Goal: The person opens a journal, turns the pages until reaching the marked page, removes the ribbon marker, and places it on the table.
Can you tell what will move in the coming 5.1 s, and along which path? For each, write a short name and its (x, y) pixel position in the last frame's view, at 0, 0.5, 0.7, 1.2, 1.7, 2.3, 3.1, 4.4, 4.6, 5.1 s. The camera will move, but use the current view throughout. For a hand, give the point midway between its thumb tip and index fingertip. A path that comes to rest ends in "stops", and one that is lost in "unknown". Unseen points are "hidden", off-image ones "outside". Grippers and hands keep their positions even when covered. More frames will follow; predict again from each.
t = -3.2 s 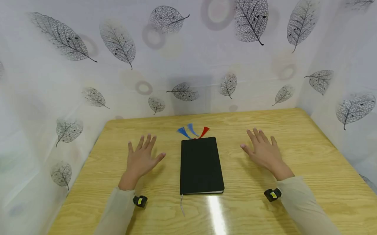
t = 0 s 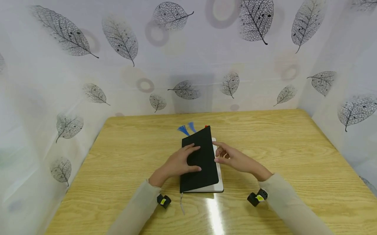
black hardcover journal: (200, 163) (199, 163) (200, 163) (199, 163) (198, 163) (190, 162) (182, 162) stops
left hand: (201, 158) (202, 146) (201, 145) (197, 144) (191, 143) (168, 144) (149, 153) (153, 156) (153, 157) (150, 156)
right hand: (213, 151) (203, 148) (200, 151) (199, 151) (208, 150) (208, 148) (205, 147) (194, 142) (192, 141) (179, 143)

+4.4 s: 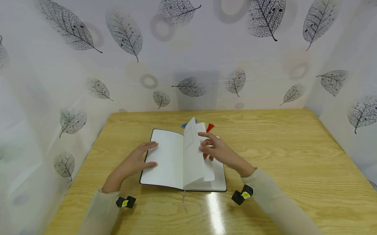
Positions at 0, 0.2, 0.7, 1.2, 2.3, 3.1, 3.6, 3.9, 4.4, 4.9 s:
left hand: (157, 154) (157, 154) (153, 154) (149, 154) (157, 154) (156, 158) (155, 159) stops
right hand: (198, 141) (196, 140) (183, 142) (172, 160) (169, 168) (191, 146) (198, 139) (200, 134) (200, 133) (194, 135)

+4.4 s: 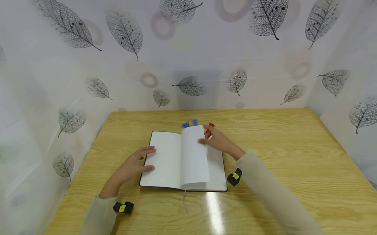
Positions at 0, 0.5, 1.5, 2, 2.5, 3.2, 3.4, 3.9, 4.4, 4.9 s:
left hand: (155, 159) (153, 159) (146, 157) (144, 154) (155, 158) (155, 160) stops
right hand: (200, 133) (195, 135) (170, 158) (167, 161) (171, 158) (200, 139) (205, 138) (209, 139) (211, 138) (215, 140)

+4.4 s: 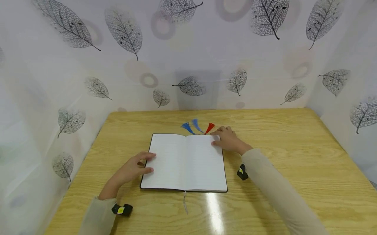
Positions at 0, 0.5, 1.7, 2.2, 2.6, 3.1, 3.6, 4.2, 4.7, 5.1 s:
left hand: (155, 163) (154, 163) (153, 163) (151, 163) (146, 161) (147, 157) (154, 159) (156, 164) stops
right hand: (211, 138) (215, 140) (201, 148) (184, 158) (178, 163) (174, 165) (174, 165) (201, 140) (211, 137) (212, 140)

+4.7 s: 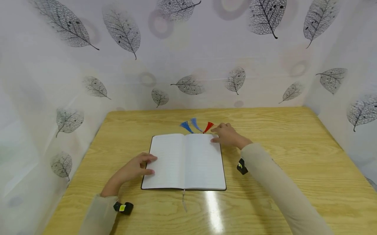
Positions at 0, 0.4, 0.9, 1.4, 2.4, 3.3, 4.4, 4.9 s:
left hand: (155, 165) (156, 165) (156, 166) (155, 166) (155, 165) (155, 165) (144, 163) (147, 160)
right hand: (210, 136) (211, 139) (213, 138) (215, 138) (212, 142) (193, 154) (174, 167) (173, 168)

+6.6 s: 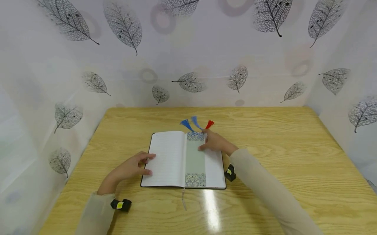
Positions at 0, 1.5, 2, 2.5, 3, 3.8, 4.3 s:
patterned paper bookmark with blue tassel: (196, 160) (197, 161) (207, 146) (235, 133) (244, 154) (241, 159) (241, 159)
right hand: (200, 139) (202, 138) (215, 122) (245, 113) (248, 132) (243, 138) (242, 136)

